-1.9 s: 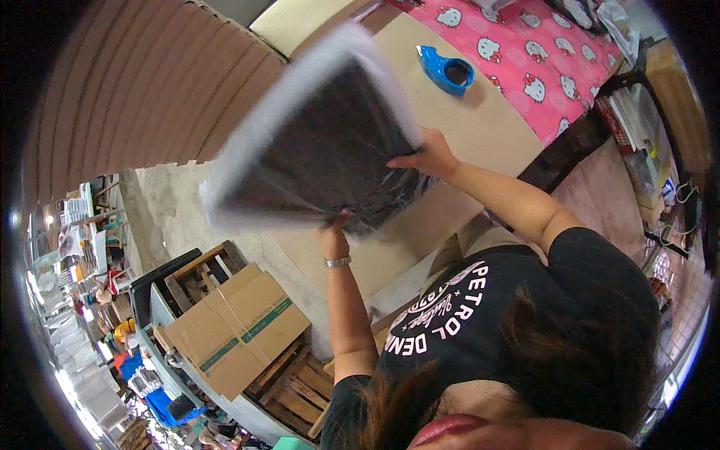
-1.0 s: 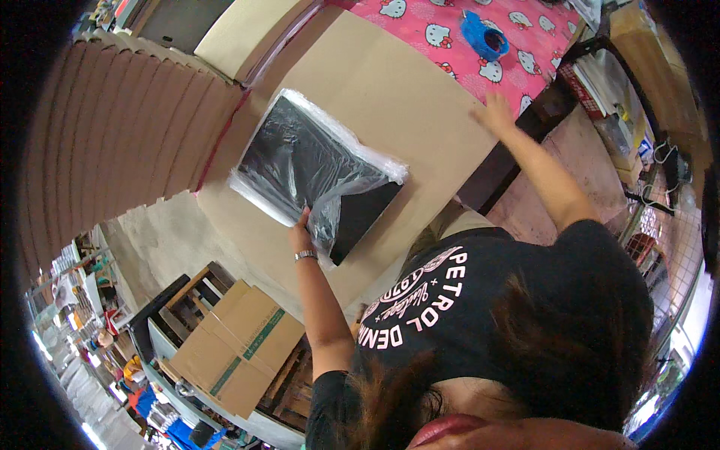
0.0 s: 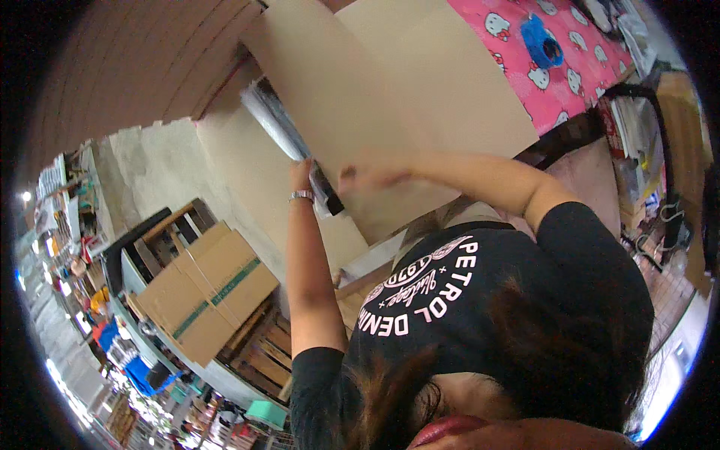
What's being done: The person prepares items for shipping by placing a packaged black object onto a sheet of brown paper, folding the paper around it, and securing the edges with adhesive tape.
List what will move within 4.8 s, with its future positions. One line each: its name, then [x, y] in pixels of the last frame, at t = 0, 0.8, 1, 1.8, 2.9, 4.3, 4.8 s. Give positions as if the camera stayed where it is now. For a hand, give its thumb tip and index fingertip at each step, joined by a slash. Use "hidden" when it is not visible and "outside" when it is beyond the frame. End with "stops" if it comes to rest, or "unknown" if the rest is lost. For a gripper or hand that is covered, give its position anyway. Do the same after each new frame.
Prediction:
black object in clear plastic wrap: [288, 135] [298, 128] [300, 127] [299, 151] hidden hidden hidden
sheet of brown wrapping paper: [343, 124] [360, 131] [366, 133] [356, 139] [333, 137] [341, 148] [343, 147]
left hand: [310, 156]/[309, 157] [321, 149]/[321, 153] [306, 147]/[306, 151] [267, 208]/[272, 209] [228, 74]/[226, 72] [300, 168]/[280, 157] [312, 160]/[287, 149]
right hand: [349, 189]/[345, 183] [365, 99]/[366, 66] [365, 97]/[366, 64] [364, 108]/[362, 74] [320, 73]/[324, 70] [358, 115]/[345, 87] [344, 137]/[318, 113]

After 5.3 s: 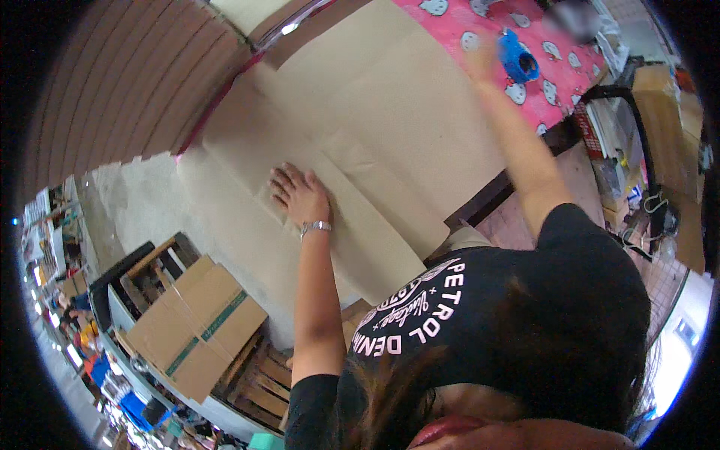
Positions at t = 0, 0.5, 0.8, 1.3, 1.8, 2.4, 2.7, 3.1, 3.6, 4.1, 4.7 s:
blue tape dispenser: [518, 57] [313, 108] [292, 134] [419, 159] [448, 87] stops
sheet of brown wrapping paper: [321, 174] [329, 187] [335, 182] [328, 171] [317, 171] [310, 179] [301, 160] [303, 159] [301, 157] [294, 160] [290, 154]
left hand: [309, 175]/[284, 166] [309, 166]/[275, 131] [313, 159]/[283, 119] [318, 162]/[292, 135] [397, 207]/[362, 176] [327, 264]/[314, 252] [325, 256]/[336, 230] [373, 244]/[358, 230] [320, 236]/[324, 230] [331, 242]/[311, 243] [341, 229]/[324, 205]
right hand: [458, 48]/[474, 34] [313, 107]/[306, 86] [296, 141]/[299, 129] [395, 158]/[409, 156] [404, 153]/[412, 131] [425, 199]/[404, 163] [357, 240]/[358, 205] [395, 211]/[389, 202] [377, 196]/[377, 204] [354, 216]/[326, 195] [369, 210]/[343, 197]

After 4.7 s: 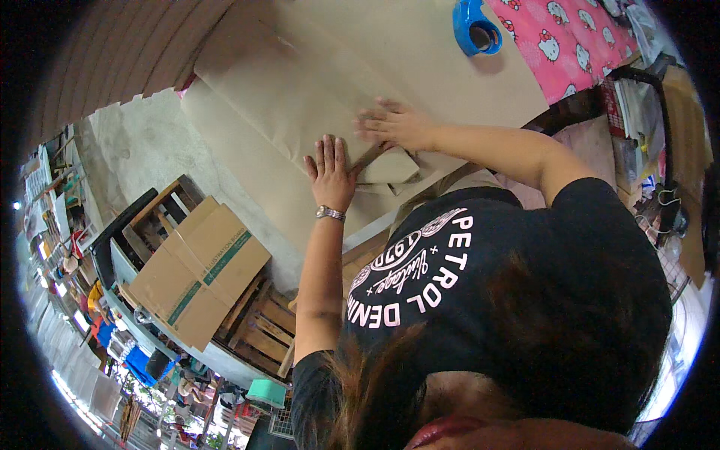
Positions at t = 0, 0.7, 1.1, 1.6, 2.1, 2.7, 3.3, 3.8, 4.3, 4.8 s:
blue tape dispenser: [476, 29] [476, 29] [476, 29] [478, 14] [324, 152] [386, 96] [471, 26] stops
sheet of brown wrapping paper: [302, 88] [298, 85] [299, 87] [309, 82] [301, 87] [296, 93] [314, 123] [314, 96] [320, 83] [317, 75]
left hand: [354, 167]/[338, 141] [348, 166]/[339, 145] [339, 157]/[298, 155] [345, 161]/[304, 163] [347, 157]/[305, 161] [405, 111]/[378, 86] [381, 173]/[373, 166] [275, 145]/[268, 153] [314, 168]/[313, 156] [346, 154]/[337, 140]
right hand: [386, 147]/[358, 131] [348, 135]/[352, 145] [357, 154]/[332, 152] [446, 27]/[450, 11] [351, 154]/[321, 142] [376, 82]/[368, 75] [331, 89]/[336, 53] [367, 97]/[374, 71] [390, 154]/[390, 110] [395, 137]/[387, 127]

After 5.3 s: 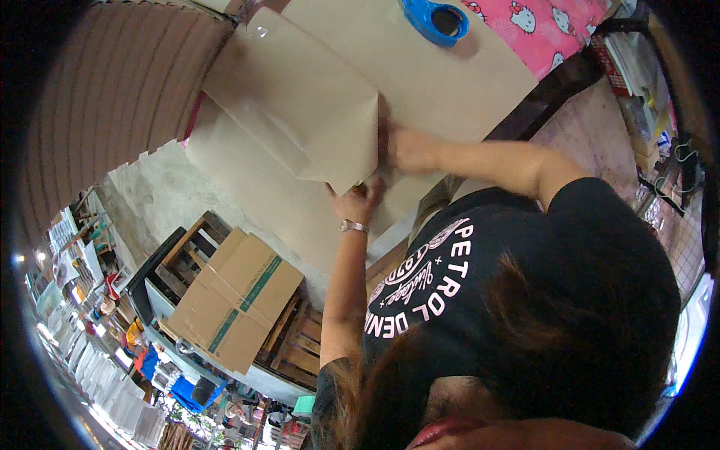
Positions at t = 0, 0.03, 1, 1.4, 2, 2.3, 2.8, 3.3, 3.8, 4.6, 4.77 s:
blue tape dispenser: [435, 19] [435, 19] [435, 19] [435, 19] [435, 19] [435, 19] [428, 15] [275, 173] [335, 88] outside outside
sheet of brown wrapping paper: [300, 101] [300, 99] [278, 94] [287, 85] [310, 90] [298, 101] [283, 111] [280, 103] [284, 97] [281, 95] [283, 88]
left hand: [366, 187]/[349, 177] [378, 188]/[361, 176] [318, 165]/[283, 146] [329, 147]/[322, 112] [364, 160]/[354, 133] [346, 156]/[321, 145] [321, 165]/[294, 177] [321, 158]/[290, 172] [331, 141]/[300, 142] [307, 132]/[282, 147] [313, 135]/[312, 142]
right hand: [398, 165]/[396, 154] [402, 177]/[400, 166] [349, 123]/[317, 111] [382, 110]/[378, 80] [358, 132]/[360, 148] [360, 154]/[339, 150] [388, 46]/[384, 21] [300, 153]/[278, 154] [353, 96]/[341, 97] [339, 77]/[359, 59] [328, 40]/[341, 38]

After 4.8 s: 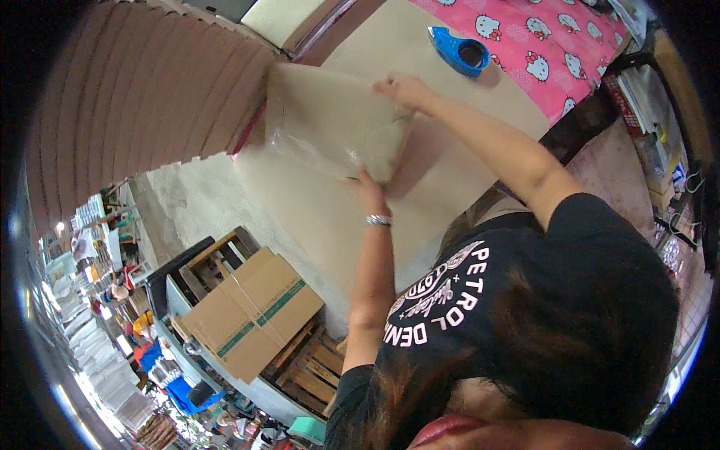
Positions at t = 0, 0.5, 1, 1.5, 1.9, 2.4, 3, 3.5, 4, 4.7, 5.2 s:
sheet of brown wrapping paper: [335, 121] [390, 164] outside outside outside outside stops
black object in clear plastic wrap: hidden hidden hidden outside outside [493, 0] [345, 158] [365, 178] [350, 141] [362, 148] [365, 144]
sheet of brown wrapping paper: [411, 191] [411, 191] [411, 191] [411, 191] [411, 191] [411, 191] [411, 191] [411, 191] [411, 191] [411, 191] [450, 116]
left hand: [356, 165]/[354, 172] [306, 199]/[307, 198] [276, 25]/[262, 34] [281, 20]/[262, 27] [312, 19]/[287, 7] outside [309, 187]/[289, 173] [302, 233]/[260, 211] [334, 172]/[341, 178] [339, 169]/[349, 186] [346, 164]/[344, 190]
right hand: [376, 87]/[387, 86] [439, 134]/[445, 101] outside outside outside [556, 40]/[548, 40] [441, 148]/[431, 131] [416, 179]/[404, 124] [370, 133]/[396, 113] [522, 93]/[529, 74] [529, 117]/[532, 116]

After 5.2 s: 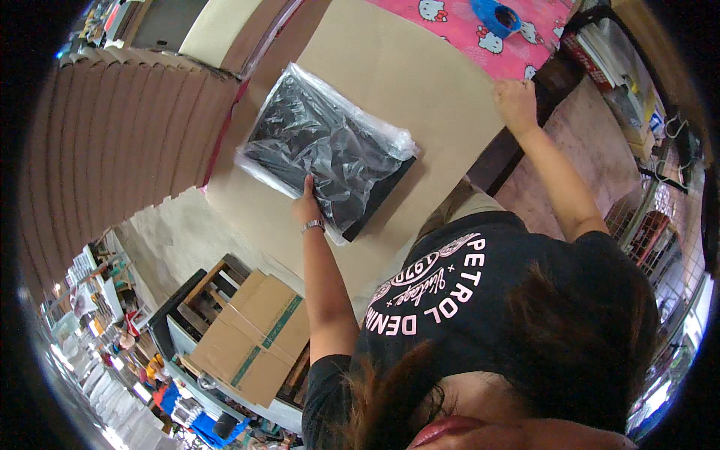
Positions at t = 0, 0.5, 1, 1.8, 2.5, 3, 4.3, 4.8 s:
black object in clear plastic wrap: [326, 151] [299, 181] [293, 177] [310, 176] hidden hidden hidden hidden
sheet of brown wrapping paper: [405, 107] [352, 153] [349, 159] [371, 162] [326, 162] [339, 163] [348, 174] [340, 167]
left hand: [310, 175]/[314, 201] [311, 174]/[312, 195] [302, 175]/[315, 192] [295, 241]/[283, 255] [365, 159]/[360, 159] [278, 176]/[284, 162] [299, 216]/[289, 213] [288, 194]/[276, 188]
right hand: [490, 92]/[492, 91] [355, 136]/[342, 117] [349, 144]/[329, 112] unknown

